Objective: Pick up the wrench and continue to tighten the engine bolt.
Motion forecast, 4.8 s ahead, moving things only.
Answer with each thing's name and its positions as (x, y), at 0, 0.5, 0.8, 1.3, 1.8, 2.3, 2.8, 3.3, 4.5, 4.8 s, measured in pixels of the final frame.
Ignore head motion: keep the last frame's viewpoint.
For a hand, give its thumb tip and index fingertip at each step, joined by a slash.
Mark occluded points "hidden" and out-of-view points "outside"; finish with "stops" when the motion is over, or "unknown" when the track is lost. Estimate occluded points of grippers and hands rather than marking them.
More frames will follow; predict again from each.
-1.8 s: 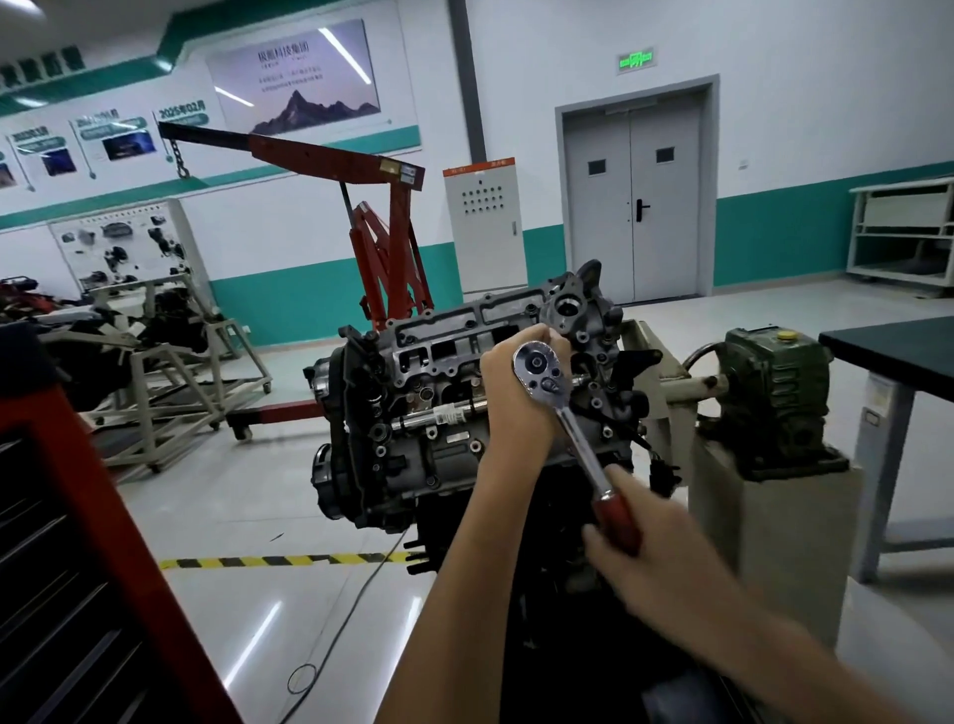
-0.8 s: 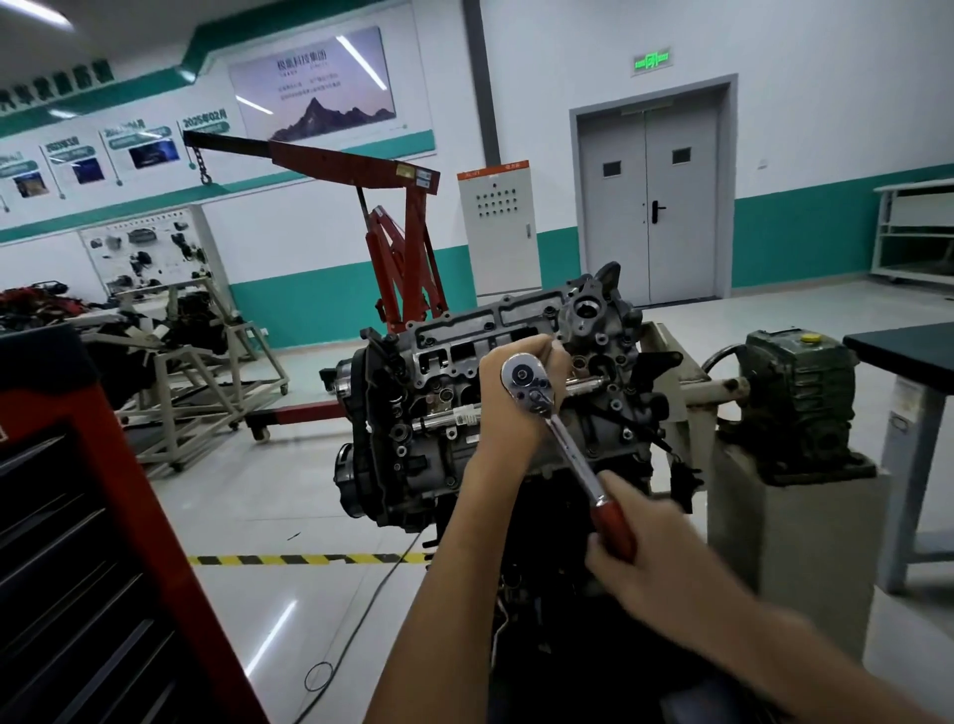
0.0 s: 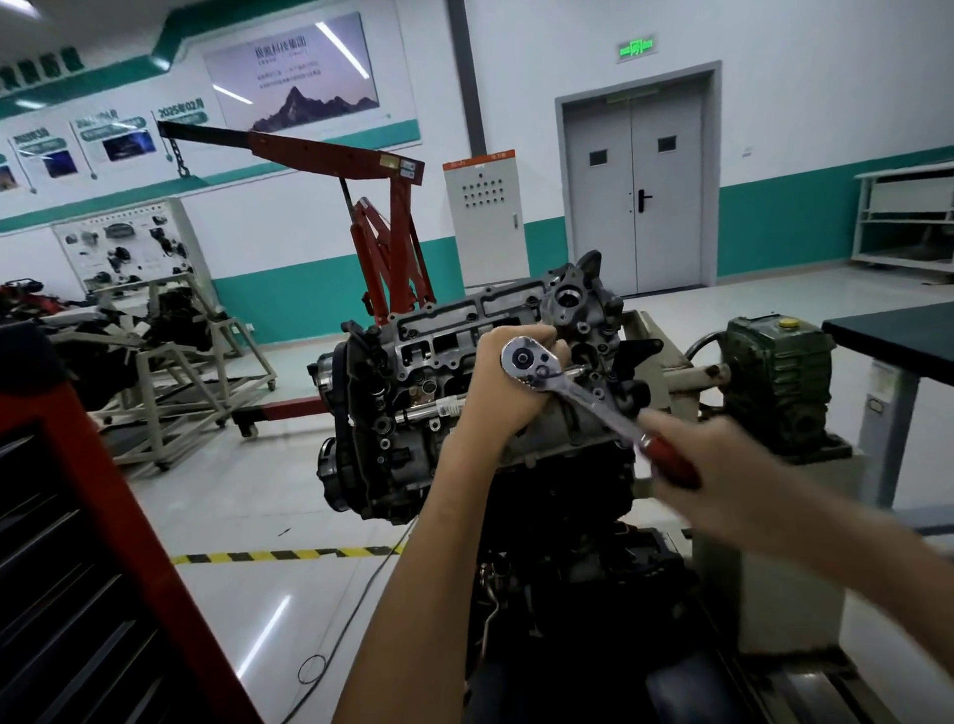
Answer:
chrome ratchet wrench with red handle: (601, 411) (547, 450) (613, 387) (533, 453) (562, 451) (604, 386) (573, 451) (541, 460) (622, 404) (558, 462)
left hand: (564, 342)/(536, 378) (562, 336)/(550, 368) (562, 342)/(530, 374) (543, 337)/(529, 376) (549, 337)/(530, 373) (555, 348)/(523, 387) (548, 338)/(536, 378) (544, 338)/(532, 384) (573, 350)/(547, 385) (562, 350)/(554, 383)
right hand: (646, 483)/(632, 456) (516, 538)/(533, 536) (670, 440)/(662, 432) (522, 540)/(525, 513) (567, 542)/(581, 527) (667, 424)/(657, 415) (566, 522)/(597, 535) (522, 539)/(543, 548) (664, 451)/(674, 450) (533, 546)/(547, 551)

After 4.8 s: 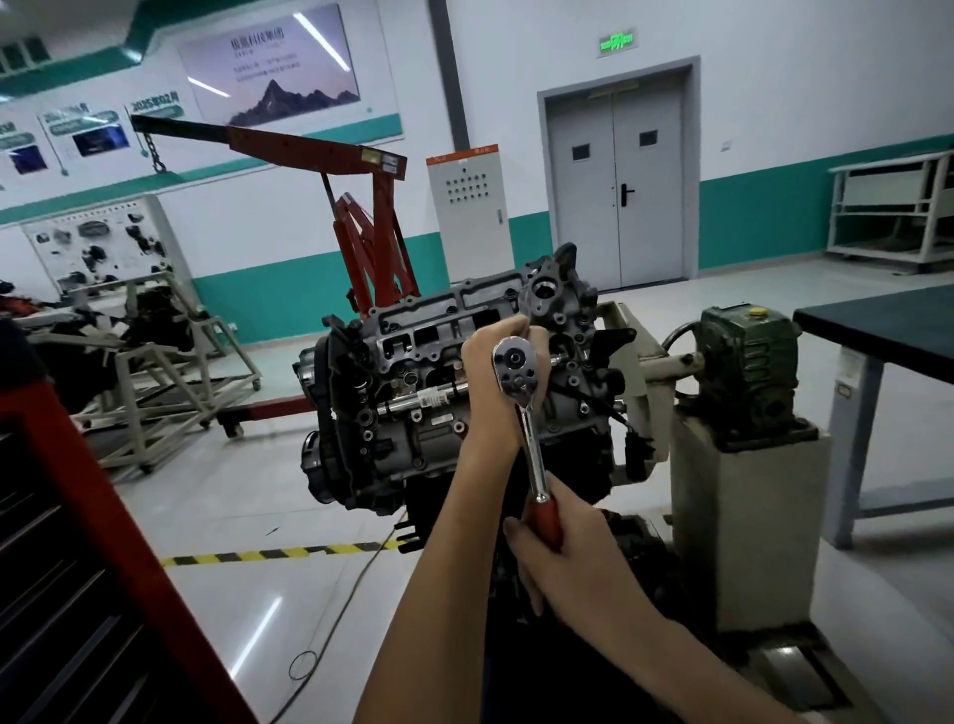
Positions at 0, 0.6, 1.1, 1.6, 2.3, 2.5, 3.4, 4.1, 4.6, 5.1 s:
chrome ratchet wrench with red handle: (531, 445) (545, 438) (582, 400) (582, 404) (578, 411) (598, 391) (542, 443) (555, 439) (598, 386) (559, 426)
left hand: (535, 338)/(527, 369) (546, 333)/(532, 367) (547, 340)/(525, 371) (547, 345)/(522, 369) (545, 344)/(516, 371) (551, 338)/(527, 365) (548, 338)/(529, 360) (554, 332)/(533, 359) (549, 346)/(522, 369) (538, 343)/(511, 372)
right hand: (508, 524)/(520, 527) (521, 518)/(531, 518) (619, 455)/(620, 451) (618, 464)/(618, 459) (608, 473)/(607, 468) (642, 434)/(638, 424) (513, 518)/(528, 520) (537, 511)/(549, 498) (651, 419)/(647, 414) (580, 490)/(577, 475)

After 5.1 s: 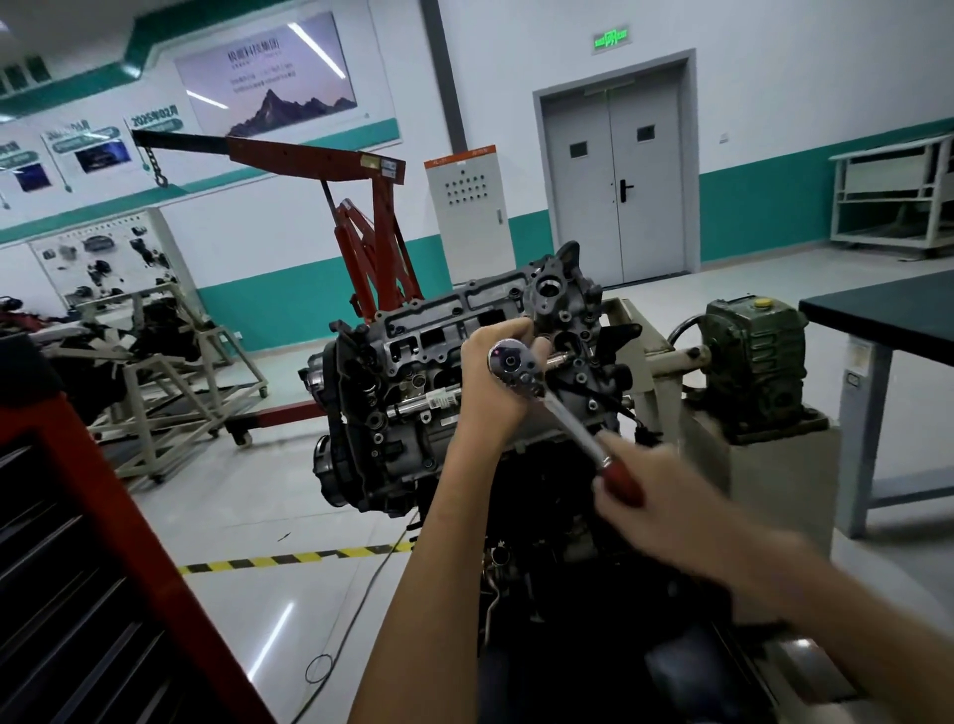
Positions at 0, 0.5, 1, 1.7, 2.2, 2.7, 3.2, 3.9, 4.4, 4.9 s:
chrome ratchet wrench with red handle: (569, 422) (538, 439) (587, 408) (591, 396) (584, 399) (541, 447) (578, 426) (593, 403) (613, 381) (549, 434)
left hand: (546, 341)/(520, 371) (549, 329)/(527, 351) (550, 338)/(527, 362) (549, 337)/(523, 360) (547, 348)/(530, 372) (550, 338)/(531, 362) (550, 337)/(532, 371) (552, 337)/(533, 365) (563, 342)/(545, 357) (547, 327)/(542, 347)
right hand: (593, 485)/(589, 471) (513, 514)/(519, 504) (621, 462)/(617, 448) (635, 449)/(629, 431) (632, 448)/(624, 439) (512, 523)/(524, 518) (587, 499)/(600, 486) (628, 461)/(626, 445) (662, 427)/(645, 413) (528, 515)/(535, 502)

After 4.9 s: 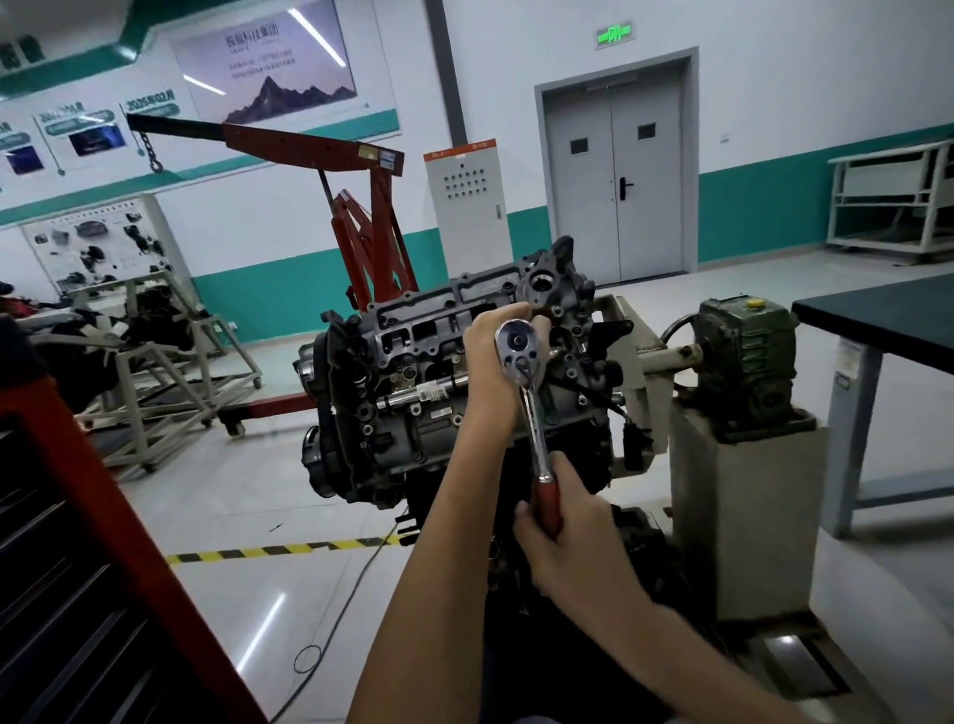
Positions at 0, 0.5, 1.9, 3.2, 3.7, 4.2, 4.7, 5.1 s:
chrome ratchet wrench with red handle: (535, 427) (573, 414) (571, 407) (593, 387) (571, 403) (523, 439) (572, 401) (556, 416)
left hand: (537, 320)/(531, 341) (553, 325)/(531, 352) (543, 323)/(520, 358) (545, 334)/(522, 363) (539, 328)/(521, 356) (538, 321)/(522, 352) (535, 330)/(514, 363) (529, 330)/(512, 356)
right hand: (513, 507)/(519, 495) (585, 484)/(585, 467) (598, 474)/(598, 461) (638, 438)/(630, 417) (608, 469)/(595, 446) (491, 521)/(500, 514) (610, 462)/(596, 440) (578, 495)/(578, 475)

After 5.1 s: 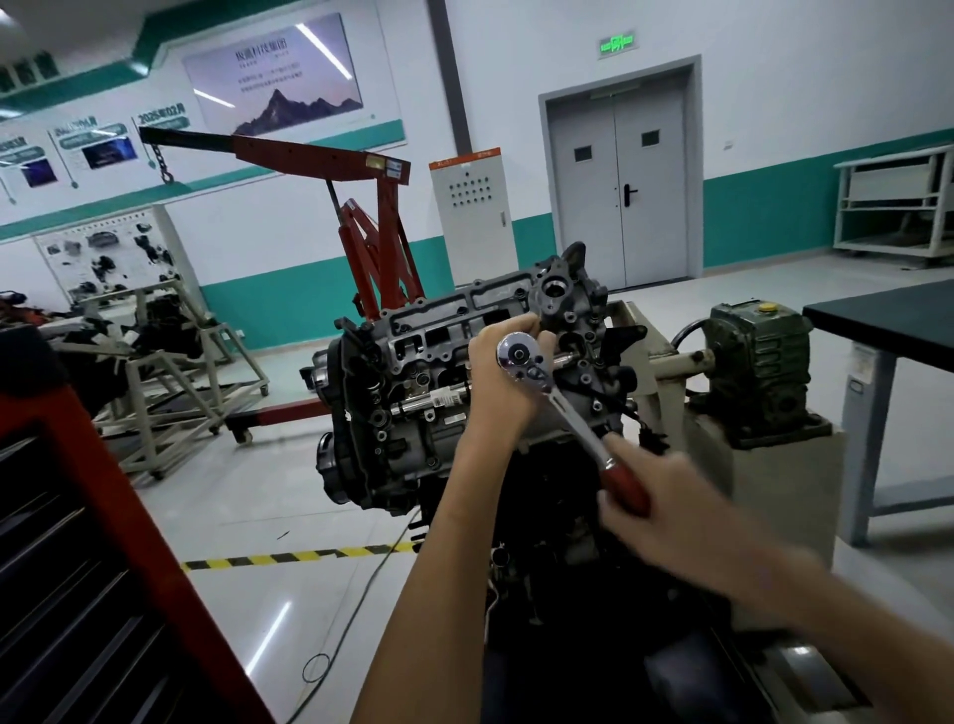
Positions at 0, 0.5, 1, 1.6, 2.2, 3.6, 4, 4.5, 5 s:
chrome ratchet wrench with red handle: (575, 421) (544, 444) (605, 400) (615, 368) (616, 368) (604, 389) (558, 436) (609, 396) (596, 386)
left hand: (547, 335)/(532, 361) (551, 332)/(537, 360) (556, 333)/(539, 368) (559, 338)/(536, 360) (574, 325)/(541, 367) (561, 338)/(532, 372) (569, 324)/(559, 364) (568, 333)/(555, 366) (556, 340)/(532, 374)
right hand: (599, 500)/(599, 480) (518, 535)/(535, 525) (649, 465)/(646, 443) (677, 406)/(672, 391) (653, 404)/(668, 409) (648, 441)/(654, 438) (526, 521)/(546, 521) (641, 458)/(650, 449) (645, 440)/(642, 433)

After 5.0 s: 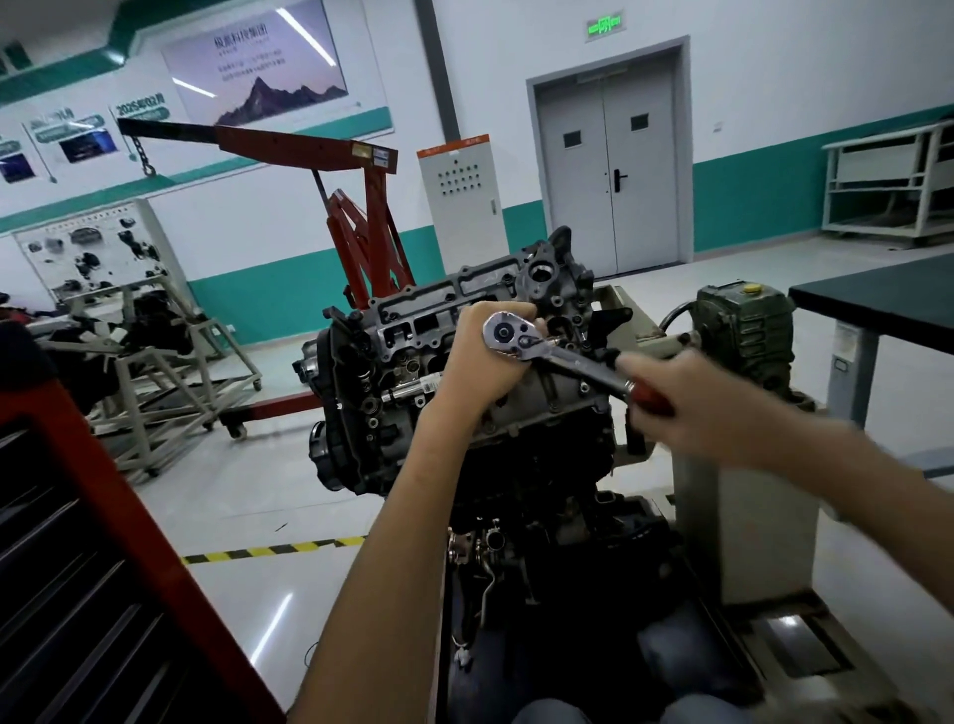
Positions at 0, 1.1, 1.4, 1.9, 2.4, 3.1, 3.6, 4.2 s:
chrome ratchet wrench with red handle: (580, 366) (540, 415) (606, 357) (556, 413) (548, 413) (544, 413) (582, 378) (611, 358)
left hand: (540, 322)/(518, 356) (555, 310)/(541, 347) (552, 321)/(536, 344) (552, 317)/(529, 355) (550, 304)/(547, 332) (553, 317)/(549, 347) (542, 323)/(523, 355) (553, 327)/(541, 349)
right hand: (628, 417)/(624, 410) (506, 497)/(516, 486) (656, 404)/(651, 394) (562, 488)/(565, 470) (525, 497)/(540, 491) (512, 497)/(530, 491) (624, 430)/(621, 417) (663, 402)/(649, 384)

